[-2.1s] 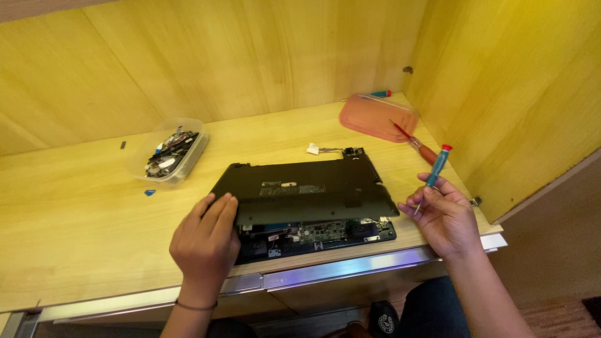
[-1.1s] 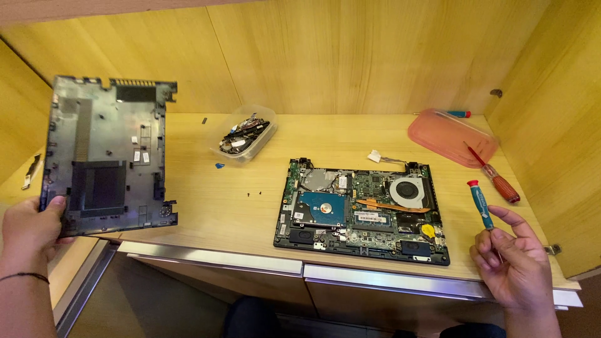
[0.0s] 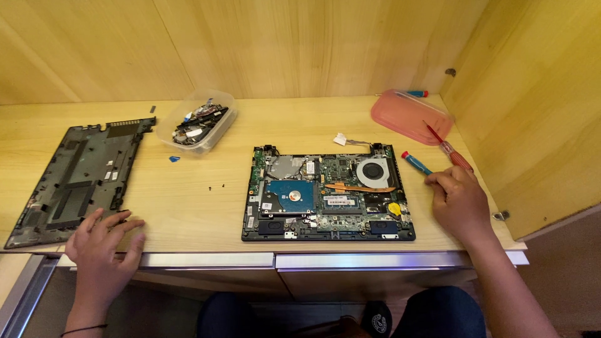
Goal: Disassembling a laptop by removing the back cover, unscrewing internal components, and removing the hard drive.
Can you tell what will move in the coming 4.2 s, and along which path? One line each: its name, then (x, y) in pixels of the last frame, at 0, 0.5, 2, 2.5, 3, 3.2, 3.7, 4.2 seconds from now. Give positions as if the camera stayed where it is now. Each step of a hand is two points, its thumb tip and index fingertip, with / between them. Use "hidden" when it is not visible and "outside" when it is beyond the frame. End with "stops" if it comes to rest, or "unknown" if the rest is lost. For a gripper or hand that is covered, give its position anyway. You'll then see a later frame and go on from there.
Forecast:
left hand: (140, 235)/(139, 224) (126, 231)/(129, 225) (251, 177)/(251, 173) (250, 176)/(249, 176) (251, 175)/(254, 168) (262, 178)/(267, 170) (269, 171)/(268, 168) (293, 169)/(295, 167)
right hand: (438, 185)/(427, 182) (445, 181)/(428, 169) (265, 171)/(266, 172) (268, 171)/(271, 171) (297, 146)/(289, 143) (357, 146)/(351, 142) (369, 156)/(362, 154) (368, 158)/(362, 157)

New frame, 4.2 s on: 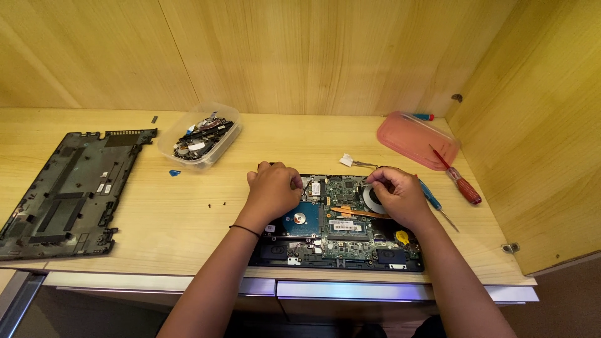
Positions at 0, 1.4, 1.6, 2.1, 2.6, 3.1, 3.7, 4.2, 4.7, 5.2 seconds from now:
left hand: (297, 192)/(299, 190) (292, 192)/(298, 190) (296, 194)/(302, 192) (323, 203)/(323, 202) (318, 200)/(320, 200) (325, 205)/(319, 204) (322, 199)/(320, 199) (323, 206)/(318, 201) (323, 200)/(321, 202) (319, 200)/(321, 202)
right hand: (375, 184)/(369, 184) (377, 187)/(370, 187) (376, 187)/(371, 189) (376, 188)/(370, 188) (439, 259)/(421, 251) (366, 227)/(356, 220) (362, 190)/(356, 183) (365, 190)/(358, 184) stops

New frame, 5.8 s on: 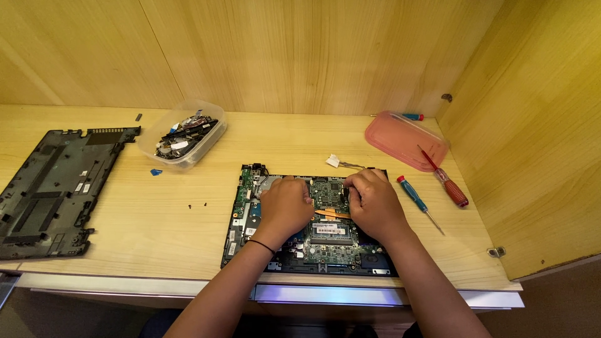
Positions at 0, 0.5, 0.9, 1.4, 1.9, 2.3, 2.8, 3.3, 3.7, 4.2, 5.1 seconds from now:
thin laptop cable with connector: hidden hidden hidden hidden hidden hidden (262, 201) (267, 201) (268, 199) (269, 199) (275, 197)
left hand: (309, 202)/(304, 204) (303, 198)/(301, 202) (299, 200)/(298, 201) (247, 210)/(252, 197) (254, 200)/(253, 198) (251, 195)/(249, 197) (255, 199)/(253, 197) (260, 193)/(258, 194) (260, 190)/(261, 189) (261, 195)/(263, 193) (270, 194)/(268, 191)
right hand: (353, 189)/(345, 187) (354, 189)/(346, 186) (351, 190)/(345, 188) (305, 206)/(305, 203) (304, 202)/(305, 201) (307, 206)/(302, 201) (306, 205)/(303, 204) (300, 200)/(304, 202) (302, 195)/(304, 197) stops

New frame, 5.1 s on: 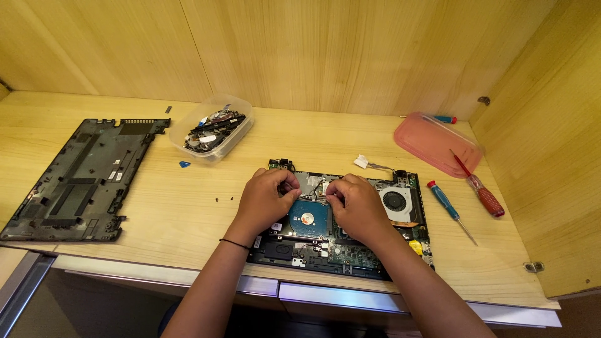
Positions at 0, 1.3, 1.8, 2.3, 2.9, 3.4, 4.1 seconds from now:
thin laptop cable with connector: (302, 196) (290, 181) (295, 194) (292, 191) hidden hidden hidden
left hand: (298, 193)/(297, 189) (286, 181)/(285, 180) (291, 194)/(293, 188) (290, 190)/(291, 186) (316, 184)/(313, 187) (310, 185)/(315, 187) (313, 190)/(310, 190)
right hand: (331, 198)/(328, 197) (331, 194)/(328, 194) (339, 182)/(340, 189) (342, 183)/(344, 191) (344, 191)/(343, 193) stops

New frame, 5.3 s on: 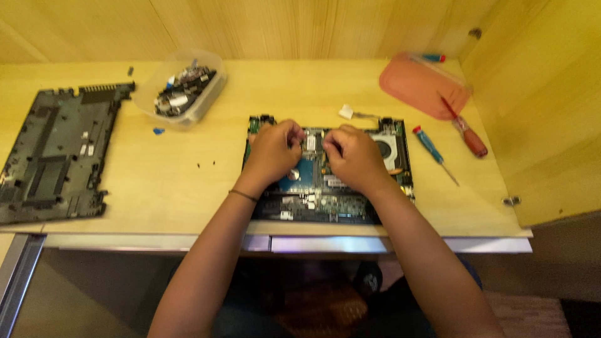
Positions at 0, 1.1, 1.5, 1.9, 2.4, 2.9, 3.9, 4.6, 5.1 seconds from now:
thin laptop cable with connector: hidden hidden hidden hidden (291, 136) (275, 150) (293, 150) stops
left hand: (295, 146)/(302, 140) (294, 143)/(293, 141) (299, 141)/(299, 141) (299, 140)/(298, 141) (287, 135)/(289, 131) (270, 152)/(272, 149) (288, 151)/(288, 148) stops
right hand: (328, 147)/(327, 149) (326, 145)/(325, 148) (327, 147)/(325, 149) (325, 146)/(325, 149) (325, 147)/(323, 149) (323, 147)/(322, 149) (318, 150)/(319, 150) (305, 147)/(303, 150) (303, 150)/(305, 151)

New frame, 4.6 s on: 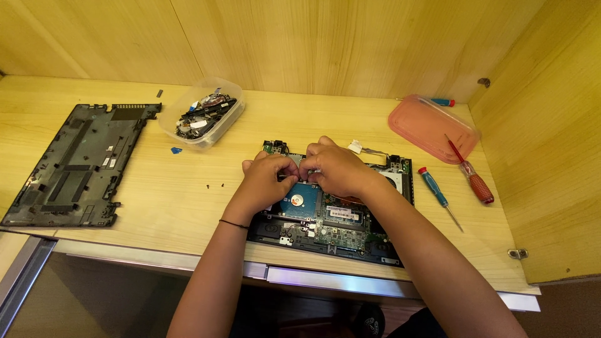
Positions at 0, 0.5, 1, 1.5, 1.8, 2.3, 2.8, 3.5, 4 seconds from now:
thin laptop cable with connector: (300, 179) (297, 180) (299, 174) (304, 175) (306, 174) (302, 174) (304, 168) (261, 125) (251, 141)
left hand: (294, 181)/(296, 178) (294, 182)/(294, 179) (294, 181)/(294, 174) (298, 180)/(299, 176) (298, 179)/(302, 175) (292, 182)/(301, 174) (296, 178)/(302, 172) (250, 146)/(248, 141) (245, 156)/(240, 151)
right hand: (311, 181)/(309, 183) (310, 183)/(311, 184) (308, 171)/(311, 172) (315, 185)/(319, 183) (318, 181)/(320, 181) (317, 179)/(316, 178) (317, 164)/(313, 164) (335, 146)/(331, 143) (311, 177)/(306, 175)

